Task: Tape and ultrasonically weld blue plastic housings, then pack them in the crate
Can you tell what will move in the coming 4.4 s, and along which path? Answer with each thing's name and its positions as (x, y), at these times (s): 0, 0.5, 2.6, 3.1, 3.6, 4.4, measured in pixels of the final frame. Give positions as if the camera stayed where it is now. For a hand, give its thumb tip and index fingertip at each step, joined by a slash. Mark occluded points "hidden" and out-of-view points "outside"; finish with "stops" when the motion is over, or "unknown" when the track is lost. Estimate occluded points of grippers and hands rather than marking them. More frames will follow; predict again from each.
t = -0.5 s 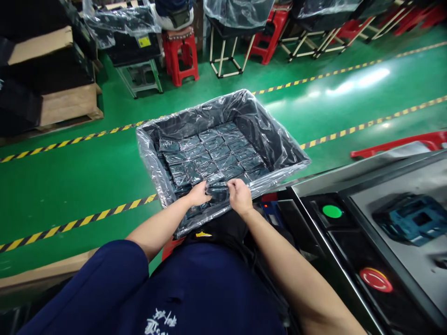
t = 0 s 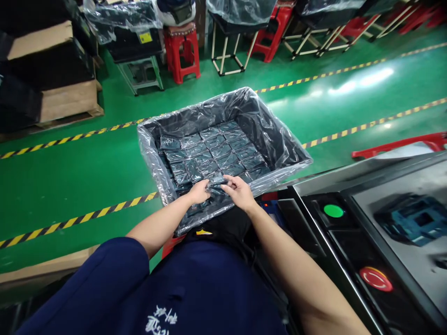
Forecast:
blue plastic housing in clear bag: (217, 185) (218, 189) (236, 165) (236, 165) (240, 167) (236, 162)
left hand: (209, 195)/(213, 189) (210, 194)/(213, 189) (217, 174)/(208, 171) (223, 165)/(218, 162) (227, 177)/(228, 168) (230, 161)/(230, 162)
right hand: (222, 185)/(222, 177) (226, 184)/(223, 187) (244, 176)/(251, 179) (246, 175)/(251, 179) (247, 174)/(251, 178) (241, 175)/(252, 175)

